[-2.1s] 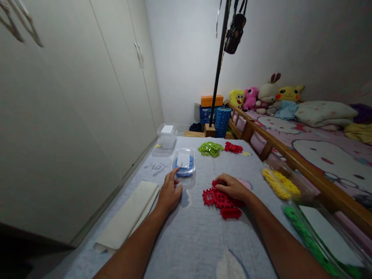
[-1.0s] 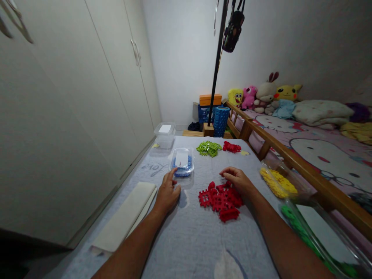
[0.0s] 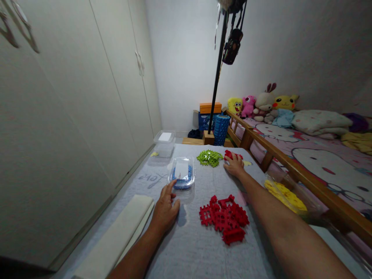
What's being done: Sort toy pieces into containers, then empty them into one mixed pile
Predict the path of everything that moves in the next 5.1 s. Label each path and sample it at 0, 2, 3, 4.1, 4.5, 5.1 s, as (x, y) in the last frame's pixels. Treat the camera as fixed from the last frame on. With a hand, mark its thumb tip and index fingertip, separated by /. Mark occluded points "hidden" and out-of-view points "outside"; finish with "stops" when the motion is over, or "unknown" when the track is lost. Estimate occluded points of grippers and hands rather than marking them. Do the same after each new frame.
red square toy tile: (230, 157) (230, 193) (229, 197) (229, 197) hidden hidden
red square toy frame: hidden (237, 162) (237, 162) (235, 172) (223, 190) hidden
right hand: (225, 165)/(225, 157) (232, 180)/(233, 185) (232, 174)/(231, 171) (240, 171)/(238, 169) (226, 185)/(224, 182) (228, 185)/(226, 185)

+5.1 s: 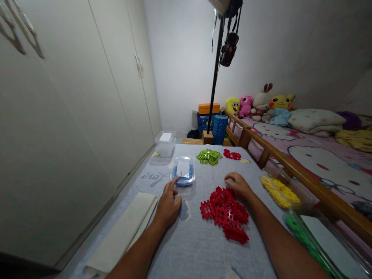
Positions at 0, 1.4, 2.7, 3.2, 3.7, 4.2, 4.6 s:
red square toy frame: (232, 156) (233, 176) (226, 187) stops
red toothed toy tile: hidden (236, 156) (236, 156) (236, 156) (237, 160) (235, 169) (234, 171)
right hand: (227, 181)/(225, 181) (232, 172)/(232, 174) (229, 172)/(229, 170) (229, 164)/(233, 160) (233, 169)/(233, 169) (231, 165)/(232, 164) (234, 168)/(233, 168)

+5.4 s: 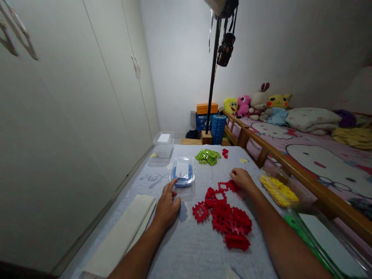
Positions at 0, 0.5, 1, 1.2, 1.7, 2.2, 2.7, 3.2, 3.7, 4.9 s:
small red toy piece: (226, 156) (226, 156) (226, 156) (226, 156) (226, 156) (226, 156) (224, 155) (226, 164) (225, 176) (208, 191)
right hand: (232, 174)/(231, 177) (229, 175)/(227, 174) (228, 173)/(227, 170) (231, 169)/(229, 169) (232, 171)/(228, 170) (229, 163)/(224, 157) (225, 162)/(221, 156) (227, 165)/(224, 164) (226, 177)/(223, 174) (220, 181)/(219, 184)

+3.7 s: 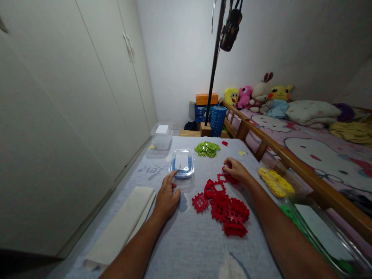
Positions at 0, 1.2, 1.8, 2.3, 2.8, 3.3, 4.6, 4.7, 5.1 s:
small red toy piece: (224, 168) (208, 183) (208, 183) (208, 183) (208, 183) (208, 183) (208, 183) (208, 183) hidden
small red toy piece: (225, 143) (225, 143) (225, 143) (226, 147) (227, 151) (223, 177) hidden hidden hidden
right hand: (225, 169)/(223, 166) (220, 173)/(218, 176) (223, 152)/(223, 146) unknown

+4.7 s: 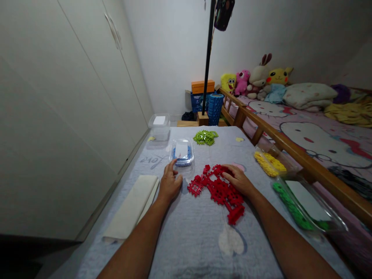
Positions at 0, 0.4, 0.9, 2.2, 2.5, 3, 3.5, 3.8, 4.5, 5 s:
pile of red toy pieces: (219, 190) (216, 188) (216, 187) (210, 181) (213, 183) (210, 185) (205, 184) stops
left hand: (179, 176)/(176, 160) (180, 175)/(177, 160) (180, 175)/(175, 159) (178, 173)/(173, 160) (179, 173)/(174, 160) (179, 171)/(174, 159) (174, 167)/(167, 157) (176, 168)/(171, 157) (176, 167)/(170, 157) (172, 165)/(168, 164)
right hand: (223, 173)/(220, 168) (222, 170)/(217, 165) (226, 195)/(224, 172) (221, 186)/(219, 172) (219, 173)/(217, 163) (206, 175)/(204, 164) (190, 164)/(193, 154) (188, 162)/(191, 154) (188, 154)/(191, 154) (188, 158)/(191, 159)

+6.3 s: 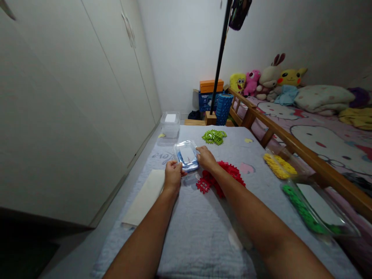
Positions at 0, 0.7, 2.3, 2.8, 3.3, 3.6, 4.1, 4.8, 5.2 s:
clear lidded container of blue pieces: (187, 157) (187, 156) (188, 156) (187, 155) (226, 134) (238, 142) (239, 145) (243, 141) (249, 139)
left hand: (182, 163)/(177, 162) (183, 162)/(176, 161) (182, 163)/(176, 161) (182, 161)/(177, 161) (186, 162)/(182, 159) (189, 165)/(185, 160) stops
right hand: (198, 155)/(194, 152) (198, 154)/(194, 151) (199, 162)/(199, 159) (197, 161)/(200, 158) (233, 143)/(235, 142) (247, 148)/(248, 146) (246, 150)/(249, 148) (236, 147)/(233, 144) (245, 143)/(241, 141)

